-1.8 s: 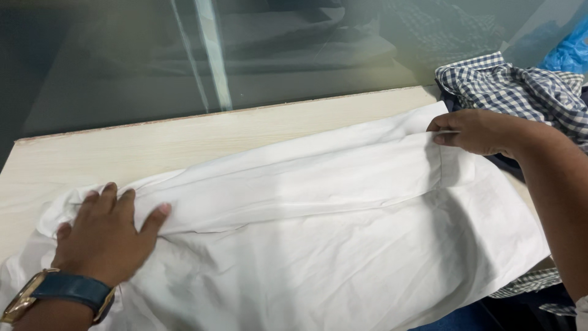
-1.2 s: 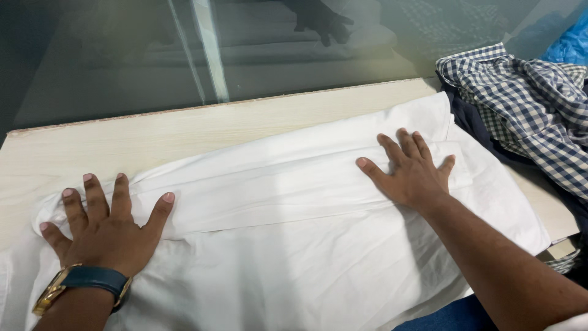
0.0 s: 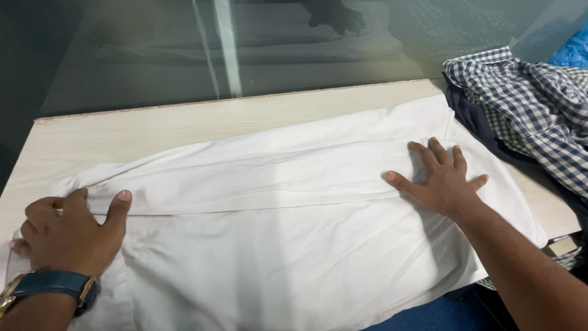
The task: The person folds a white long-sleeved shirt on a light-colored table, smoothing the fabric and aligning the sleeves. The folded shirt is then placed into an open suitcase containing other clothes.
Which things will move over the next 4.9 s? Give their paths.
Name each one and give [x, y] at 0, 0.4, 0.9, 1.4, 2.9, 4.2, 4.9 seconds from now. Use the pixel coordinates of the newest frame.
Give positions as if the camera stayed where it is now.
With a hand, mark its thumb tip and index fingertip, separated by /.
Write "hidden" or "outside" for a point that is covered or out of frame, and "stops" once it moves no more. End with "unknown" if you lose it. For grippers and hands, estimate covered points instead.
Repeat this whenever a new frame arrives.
white long-sleeved shirt: [276, 221] [285, 225] [260, 230] [260, 230] [244, 220] [251, 185] [263, 169]
left hand: [130, 205]/[75, 200] [142, 231]/[83, 216] [142, 240]/[89, 210] [157, 283]/[112, 246] outside [133, 204]/[123, 230] [166, 171]/[185, 183]
right hand: [387, 178]/[411, 147] [351, 187]/[370, 151] [362, 192]/[383, 155] [419, 240]/[433, 220] [498, 265]/[476, 262] [366, 157]/[383, 137] [147, 265]/[207, 196]

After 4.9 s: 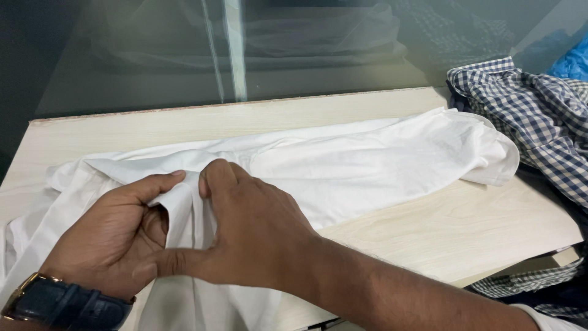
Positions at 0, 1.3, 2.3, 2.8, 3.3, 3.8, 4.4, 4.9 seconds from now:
white long-sleeved shirt: [266, 175] [256, 191] [257, 184] [255, 181] [259, 185] [259, 199] stops
left hand: [171, 177]/[189, 189] [97, 163]/[125, 165] [124, 165]/[135, 170] [132, 173]/[136, 164] [121, 164]/[133, 160] [124, 199]/[123, 213] [166, 176]/[138, 181] [145, 176]/[125, 187]
right hand: [155, 275]/[214, 204] [357, 223]/[338, 227] [387, 149]/[378, 140] [400, 113]/[389, 106] [404, 113]/[393, 108] [392, 146]/[397, 129] [406, 128]/[398, 125] [406, 137]/[407, 125]

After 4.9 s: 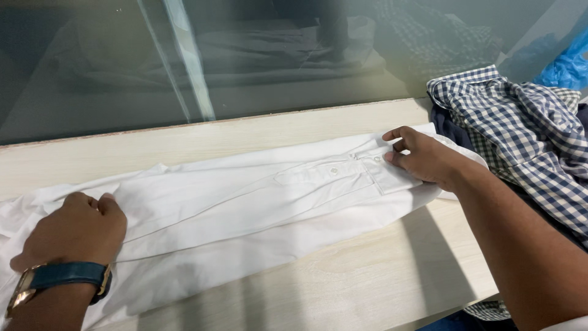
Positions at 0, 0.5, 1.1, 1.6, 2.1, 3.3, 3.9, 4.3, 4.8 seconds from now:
white long-sleeved shirt: [234, 216] [234, 214] [242, 210] [241, 208] [240, 210] [164, 225] [159, 223] [161, 226] [163, 224]
left hand: [104, 204]/[83, 215] [173, 206]/[152, 181] [188, 207]/[150, 186] [248, 219]/[218, 186] [241, 221]/[207, 188] [214, 254]/[199, 192] [224, 234]/[196, 229] [221, 227]/[209, 217] [225, 197]/[211, 207]
right hand: [384, 154]/[386, 140] [389, 157]/[395, 138] [332, 211]/[337, 171] [404, 181]/[458, 185] [393, 160]/[404, 165] [253, 254]/[255, 197] [289, 236]/[291, 181] [278, 239]/[277, 201] [272, 240]/[270, 203]

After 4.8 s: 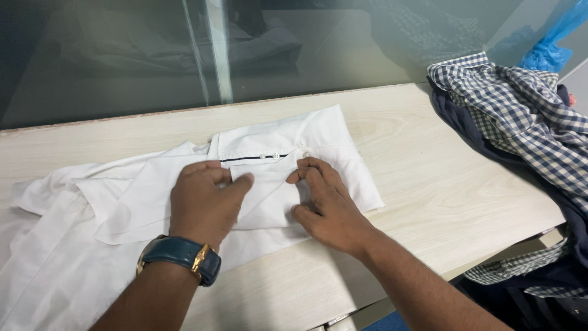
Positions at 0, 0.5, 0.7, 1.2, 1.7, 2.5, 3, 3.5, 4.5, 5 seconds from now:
white long-sleeved shirt: [193, 202] [192, 201] [194, 202] [193, 205] [195, 208] [196, 200] [254, 193] [200, 206] [176, 135] [254, 238]
left hand: [252, 174]/[236, 186] [230, 169]/[202, 168] [236, 189]/[203, 178] [234, 205]/[202, 193] [250, 236]/[223, 188] [268, 234]/[236, 191] [258, 243]/[217, 203] [171, 267]/[103, 239] outside/[14, 172] [171, 202]/[175, 224]
right hand: [298, 214]/[292, 180] [273, 237]/[278, 181] [295, 225]/[285, 181] [290, 234]/[286, 200] [329, 189]/[393, 206] [328, 172]/[337, 177] [386, 150]/[397, 134] [193, 274]/[151, 225] [198, 125]/[201, 131] [272, 172]/[283, 186]

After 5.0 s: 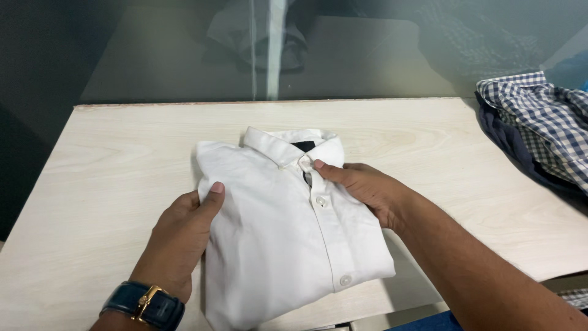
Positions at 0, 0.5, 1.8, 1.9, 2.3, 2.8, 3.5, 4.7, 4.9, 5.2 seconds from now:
white long-sleeved shirt: [289, 225] [288, 210] [290, 249] [295, 269] outside outside hidden hidden hidden hidden
left hand: [219, 181]/[216, 203] [229, 180]/[206, 178] [239, 174]/[247, 188] [237, 189]/[248, 205] outside/[235, 319] outside unknown
right hand: [314, 164]/[320, 180] [323, 146]/[324, 134] [324, 203]/[328, 197] [326, 222]/[328, 208] outside/[316, 295] outside unknown

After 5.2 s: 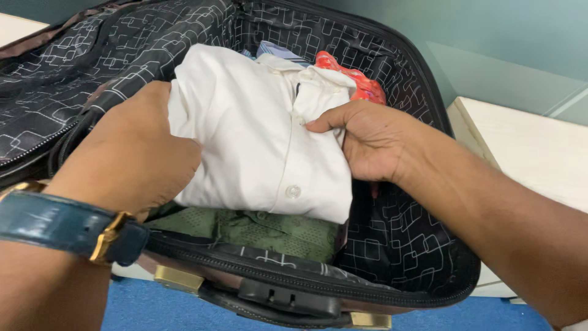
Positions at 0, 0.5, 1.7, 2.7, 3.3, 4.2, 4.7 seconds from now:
white long-sleeved shirt: [262, 138] [245, 169] [227, 147] [296, 152] [330, 172] [318, 184] [320, 181]
left hand: [187, 150]/[162, 102] [216, 197]/[218, 162] [266, 220]/[257, 167] [258, 193]/[238, 139] [296, 224]/[307, 167] [278, 247]/[292, 201] [272, 249]/[253, 208]
right hand: [309, 129]/[291, 116] [290, 167]/[279, 162] [322, 226]/[303, 176] [346, 126]/[327, 114] [376, 163]/[404, 126] [347, 253]/[302, 158] [316, 251]/[276, 160]

